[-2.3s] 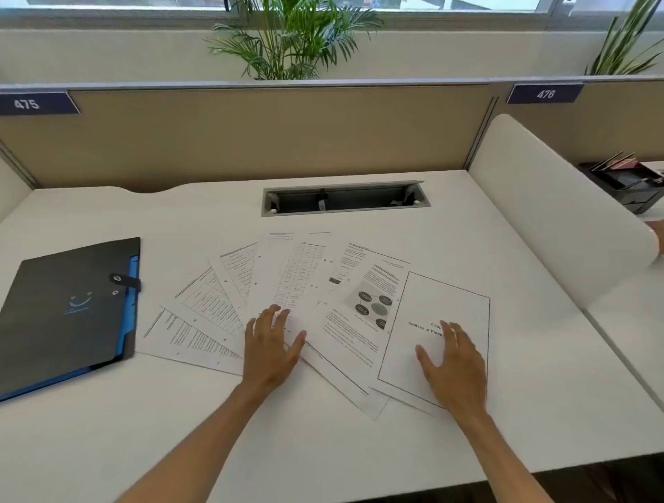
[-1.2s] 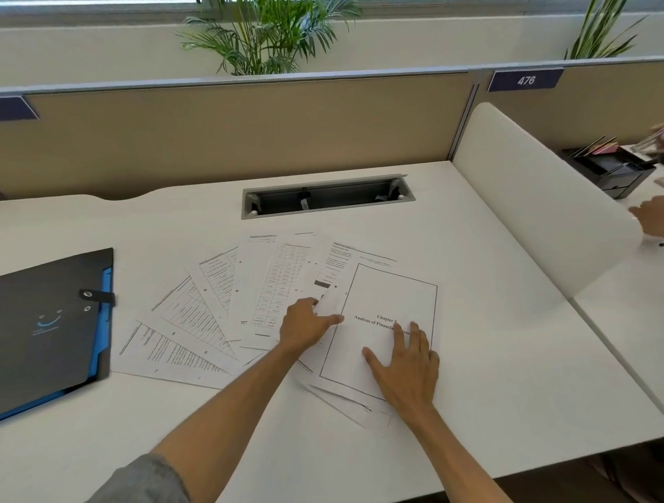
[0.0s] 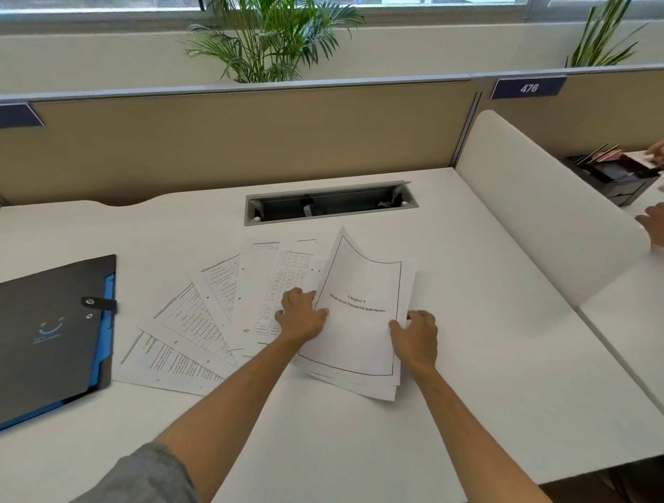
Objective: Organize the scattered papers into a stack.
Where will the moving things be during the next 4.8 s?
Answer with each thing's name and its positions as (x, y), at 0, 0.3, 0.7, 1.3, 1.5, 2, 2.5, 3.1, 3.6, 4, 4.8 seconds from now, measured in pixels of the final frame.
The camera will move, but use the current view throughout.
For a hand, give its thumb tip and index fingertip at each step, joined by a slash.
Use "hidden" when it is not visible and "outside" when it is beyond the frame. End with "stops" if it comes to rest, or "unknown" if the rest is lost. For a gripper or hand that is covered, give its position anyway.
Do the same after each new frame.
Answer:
stack of white papers with bordered title page: (355, 311) (353, 311) (350, 320) (349, 328) (347, 308) (333, 282) (315, 276) (318, 280) (328, 277) (332, 278) (352, 278)
left hand: (325, 309)/(310, 292) (322, 312)/(308, 294) (315, 303)/(295, 292) (324, 314)/(318, 303) (327, 301)/(323, 288) (306, 284)/(303, 262) (285, 268)/(285, 243) (285, 260)/(286, 243) (295, 268)/(296, 255) (306, 286)/(304, 270) (276, 282)/(281, 294)
right hand: (394, 324)/(400, 326) (388, 327)/(400, 315) (388, 325)/(405, 307) (386, 319)/(390, 318) (376, 294)/(403, 290) (379, 260)/(376, 255) (368, 248)/(364, 236) (363, 247)/(371, 233) (357, 265)/(359, 262) (353, 287)/(359, 277) (379, 289)/(379, 287)

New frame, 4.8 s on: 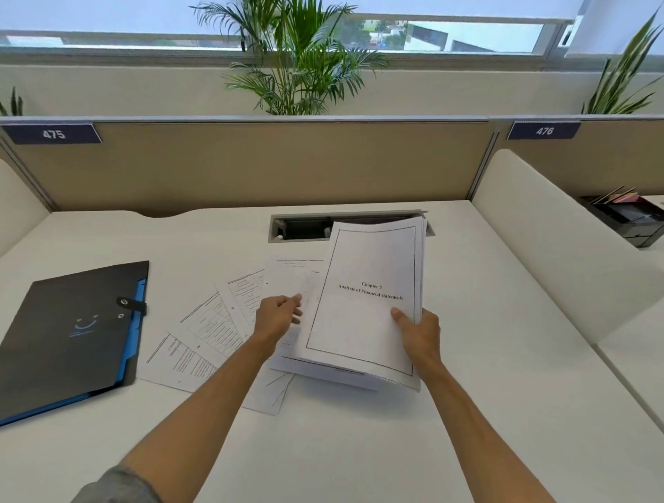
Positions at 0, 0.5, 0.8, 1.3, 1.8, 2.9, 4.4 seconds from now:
stack of white papers with bordered title page: (369, 297) (375, 301) (384, 300) (378, 302) (361, 291) stops
white sheet with dense number table: (297, 306) (306, 310) (308, 312) (304, 310) (300, 276) hidden hidden
white sheet with printed table: (247, 297) (247, 297) (247, 297) (247, 297) (247, 297) (262, 304) (272, 317)
left hand: (297, 296)/(302, 307) (309, 326)/(255, 318) (302, 327)/(257, 313) (291, 322)/(291, 312) (299, 301)/(304, 294) (261, 321)/(233, 325) (272, 339)/(193, 336)
right hand: (395, 309)/(395, 307) (401, 312)/(403, 305) (411, 310)/(413, 304) (402, 314)/(403, 310) (386, 301)/(394, 299) (382, 300)/(385, 294) (386, 295)/(389, 288)

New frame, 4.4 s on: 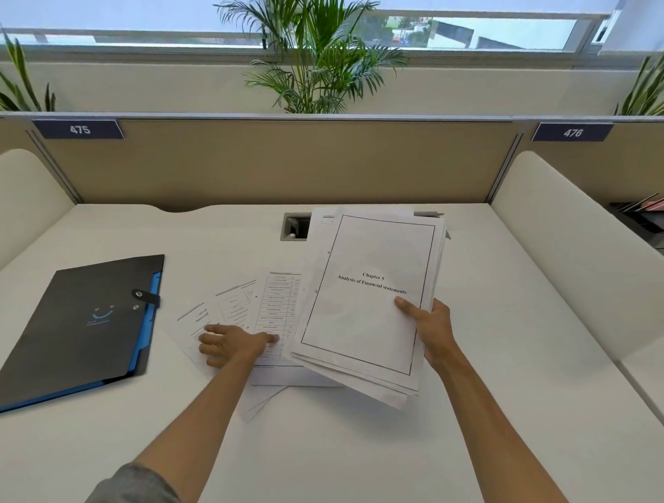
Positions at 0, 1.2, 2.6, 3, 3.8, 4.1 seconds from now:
stack of white papers with bordered title page: (370, 294) (349, 296) (333, 281) (335, 287) stops
white sheet with printed table: (279, 316) (263, 280) hidden hidden hidden hidden
left hand: (280, 338)/(202, 330) (281, 305)/(287, 299) (302, 279)/(297, 259) (309, 272)/(307, 250) (310, 286)/(305, 267) (308, 290)/(307, 283)
right hand: (395, 300)/(399, 293) (377, 299)/(376, 295) (364, 271)/(375, 256) (366, 264)/(381, 245) (366, 285)/(366, 287) (361, 304)/(358, 299)

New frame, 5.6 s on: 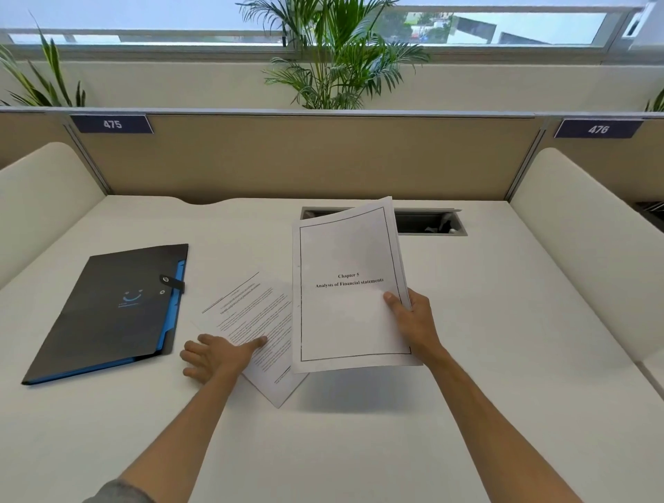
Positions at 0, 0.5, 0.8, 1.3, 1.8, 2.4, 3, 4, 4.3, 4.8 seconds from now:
stack of white papers with bordered title page: (350, 287) (348, 289) (343, 290) (334, 286) (337, 280) (336, 279) (343, 279) (335, 271) (317, 249) (323, 258)
left hand: (265, 340)/(203, 346) (263, 342)/(227, 321) (266, 328)/(266, 320) (292, 298)/(303, 285) (270, 260)/(308, 268) (309, 285)/(308, 272) (319, 264)/(317, 255) (311, 264)/(311, 260) (294, 255)/(290, 247) (270, 251)/(265, 245)
right hand: (389, 294)/(381, 297) (388, 295)/(380, 297) (384, 296)/(378, 293) (374, 289)/(370, 285) (378, 285)/(398, 258) (364, 277)/(372, 263) (370, 265)/(376, 256) (370, 288)/(371, 282) (376, 297)/(378, 291) (372, 292)/(371, 286)

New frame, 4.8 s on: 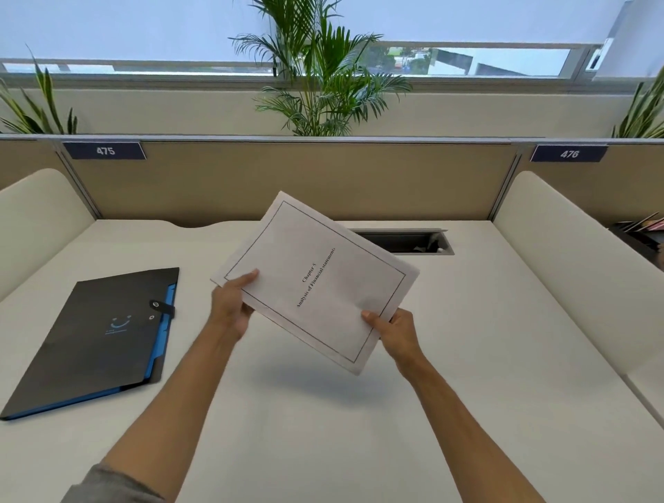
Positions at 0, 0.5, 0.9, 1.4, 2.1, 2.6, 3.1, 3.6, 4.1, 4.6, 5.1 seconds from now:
stack of white papers with bordered title page: (315, 280) (312, 294) (315, 306) (320, 307) (322, 300) (337, 285) (331, 272) (335, 283) (328, 298) (322, 285) (327, 312)
left hand: (262, 274)/(257, 268) (263, 296)/(260, 286) (273, 319)/(270, 310) (279, 323)/(274, 314) (272, 293)/(274, 298) (288, 261)/(288, 267) (303, 274)/(306, 269) (309, 285)/(312, 286) (305, 296)/(309, 297) (300, 285)/(297, 284) (280, 313)/(285, 306)
right hand: (364, 313)/(363, 308) (367, 303)/(364, 299) (365, 323)/(362, 322) (366, 332)/(367, 329) (386, 275)/(399, 266) (367, 255)/(361, 260) (377, 262)/(372, 257) (358, 290)/(358, 295) (352, 302)/(351, 308) (360, 299)/(358, 315) (362, 316)/(360, 316)

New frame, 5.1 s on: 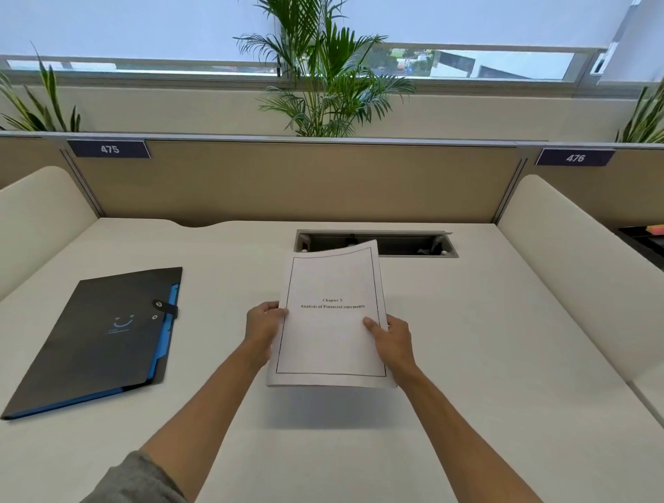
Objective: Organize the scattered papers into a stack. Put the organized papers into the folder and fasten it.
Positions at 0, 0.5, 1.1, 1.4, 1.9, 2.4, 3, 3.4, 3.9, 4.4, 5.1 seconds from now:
stack of white papers with bordered title page: (332, 314) (342, 350) stops
black and blue smiley folder: (110, 333) (110, 333) (110, 333) (110, 333) (110, 333) (110, 333) (113, 332) (118, 332) (176, 326) (224, 328) (237, 331)
left hand: (285, 315)/(289, 308) (298, 349)/(304, 343) (295, 350)/(288, 349) (270, 339)/(267, 331) (190, 325)/(193, 317) (106, 333)/(105, 328) (54, 366)/(35, 372) (55, 371)/(45, 357) (101, 358)/(107, 340) (158, 359)/(165, 340) (203, 356)/(195, 338)
right hand: (368, 319)/(365, 319) (376, 349)/(386, 341) (375, 338)/(396, 341) (331, 343)/(341, 328) (249, 343)/(259, 325) (173, 344)/(191, 330) (141, 361)/(159, 363) (162, 355)/(159, 353) (219, 359)/(223, 347) (269, 367)/(271, 366) (291, 352)/(300, 342)

